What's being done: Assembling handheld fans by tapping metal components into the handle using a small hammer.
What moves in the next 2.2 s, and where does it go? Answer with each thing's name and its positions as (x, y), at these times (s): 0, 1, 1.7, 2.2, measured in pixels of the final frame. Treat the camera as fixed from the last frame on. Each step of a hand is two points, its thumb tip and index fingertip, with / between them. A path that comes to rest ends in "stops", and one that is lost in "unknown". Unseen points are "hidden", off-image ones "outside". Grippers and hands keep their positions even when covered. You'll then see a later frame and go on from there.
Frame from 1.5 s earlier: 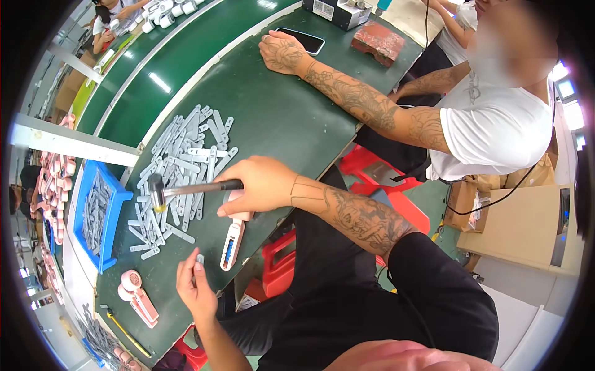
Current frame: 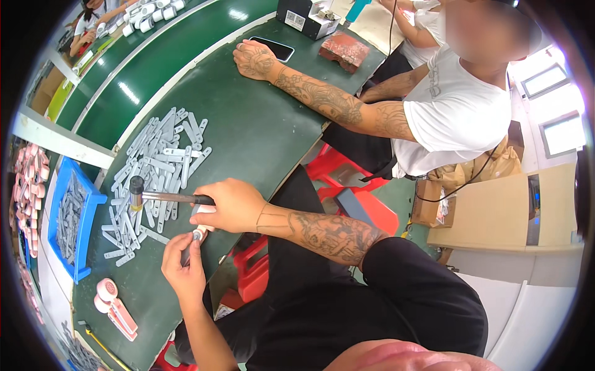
small hammer with black and yellow head: (167, 197) (233, 207) (227, 216) (224, 208)
left hand: (193, 241)/(189, 237) (206, 229)/(199, 229) (208, 243)/(194, 240) (210, 242)/(197, 240)
right hand: (197, 219)/(200, 204) (276, 215)/(243, 202) (274, 220)/(237, 210) (266, 226)/(229, 218)

